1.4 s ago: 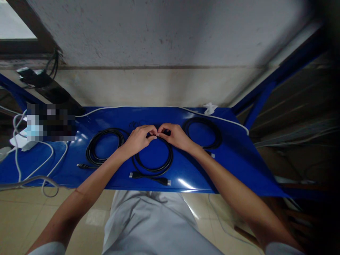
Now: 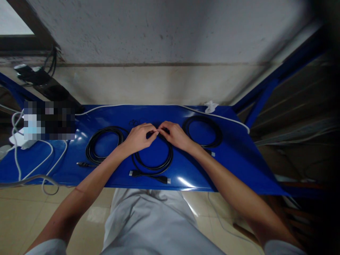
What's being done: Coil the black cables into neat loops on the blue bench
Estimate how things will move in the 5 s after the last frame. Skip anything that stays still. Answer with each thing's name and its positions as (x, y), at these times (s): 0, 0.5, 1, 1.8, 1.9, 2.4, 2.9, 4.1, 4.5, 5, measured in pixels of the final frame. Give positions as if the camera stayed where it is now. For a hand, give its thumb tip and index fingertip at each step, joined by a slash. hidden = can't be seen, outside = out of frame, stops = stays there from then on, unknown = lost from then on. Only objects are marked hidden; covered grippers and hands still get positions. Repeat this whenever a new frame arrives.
coiled black HDMI cable: (152, 154) (153, 153) (153, 154) (152, 153) (152, 153) (160, 142) (158, 140) (158, 140) (155, 135) (157, 138)
small black twist tie: hidden hidden hidden hidden hidden (130, 121) (124, 117) (157, 125) (164, 151) (161, 156)
left hand: (157, 133)/(157, 135) (157, 134)/(156, 132) (157, 135)/(157, 132) (156, 134)/(157, 136) (155, 133)/(157, 136) (130, 122)/(131, 121) (127, 116)/(128, 116) (157, 124)/(156, 128) (159, 150)/(158, 144) (164, 149)/(163, 147)
right hand: (158, 130)/(158, 132) (158, 130)/(156, 132) (155, 132)/(157, 130) (159, 136)/(156, 132) (159, 137)/(156, 134) (167, 125)/(162, 123) (156, 173)/(151, 150) (157, 126)/(161, 126) (167, 150)/(169, 152) (162, 158)/(161, 159)

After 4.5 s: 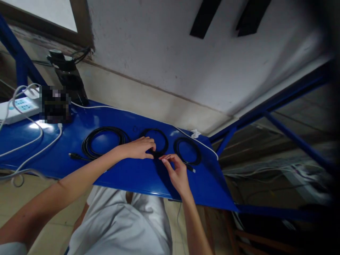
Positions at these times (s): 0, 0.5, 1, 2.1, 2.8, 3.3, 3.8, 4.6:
small black twist tie: (160, 159) (155, 163) (157, 163) (158, 162) (157, 160) stops
left hand: (153, 158)/(153, 153) (159, 157)/(158, 156) (162, 157)/(159, 160) (162, 157)/(158, 162) (158, 157)/(159, 159) (157, 161)/(158, 160) stops
right hand: (163, 158)/(163, 161) (156, 165)/(155, 166) (160, 165)/(156, 165) (160, 165)/(156, 164) (158, 164)/(155, 163) (158, 162)/(156, 163) stops

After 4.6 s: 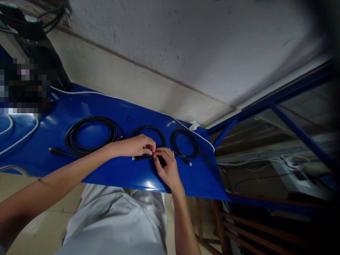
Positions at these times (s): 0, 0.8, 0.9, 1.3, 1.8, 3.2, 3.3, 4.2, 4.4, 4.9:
right hand: (155, 156)/(153, 155) (155, 156)/(154, 156) (156, 156)/(154, 156) (154, 157)/(152, 157) (154, 156)/(152, 157) (154, 156)/(154, 157) (155, 156)/(155, 156) (156, 155)/(157, 154) (156, 154)/(156, 156) (156, 164)/(154, 157)

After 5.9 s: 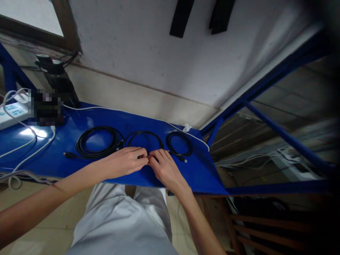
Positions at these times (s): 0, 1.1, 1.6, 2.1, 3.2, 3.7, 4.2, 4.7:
coiled black HDMI cable: (144, 147) (93, 137) stops
smaller coiled black cable: (179, 145) (180, 145) (153, 141) (152, 141) (152, 141) (151, 142) stops
left hand: (143, 163)/(144, 164) (138, 132)/(138, 122) (135, 133)/(141, 130) (136, 130)/(142, 130) (153, 128)/(152, 122) (148, 134)/(148, 128) (147, 129)/(149, 128) (145, 133)/(145, 131)
right hand: (151, 161)/(148, 162) (177, 156)/(174, 151) (151, 155)/(148, 151) (154, 133)/(153, 135) (160, 129)/(159, 131) (157, 132)/(156, 133) stops

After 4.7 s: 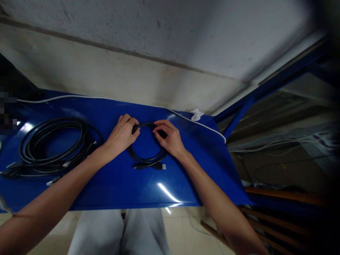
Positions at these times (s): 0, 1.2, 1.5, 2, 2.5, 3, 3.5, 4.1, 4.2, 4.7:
smaller coiled black cable: (147, 144) (149, 151) (148, 153) (149, 155) (150, 157) stops
left hand: (139, 128)/(139, 125) (146, 126)/(138, 134) (146, 127)/(146, 130) (147, 129)/(147, 130) (150, 131)/(151, 133) (148, 134)/(151, 133) (150, 135)/(152, 133) (150, 135)/(151, 135) stops
right hand: (155, 131)/(154, 132) (155, 131)/(154, 133) (154, 132)/(153, 135) (152, 133)/(151, 135) (150, 132)/(153, 133) (153, 135)/(153, 135) (152, 135)/(153, 136) (152, 137)/(152, 136) (152, 137)/(152, 137) (154, 134)/(154, 136)

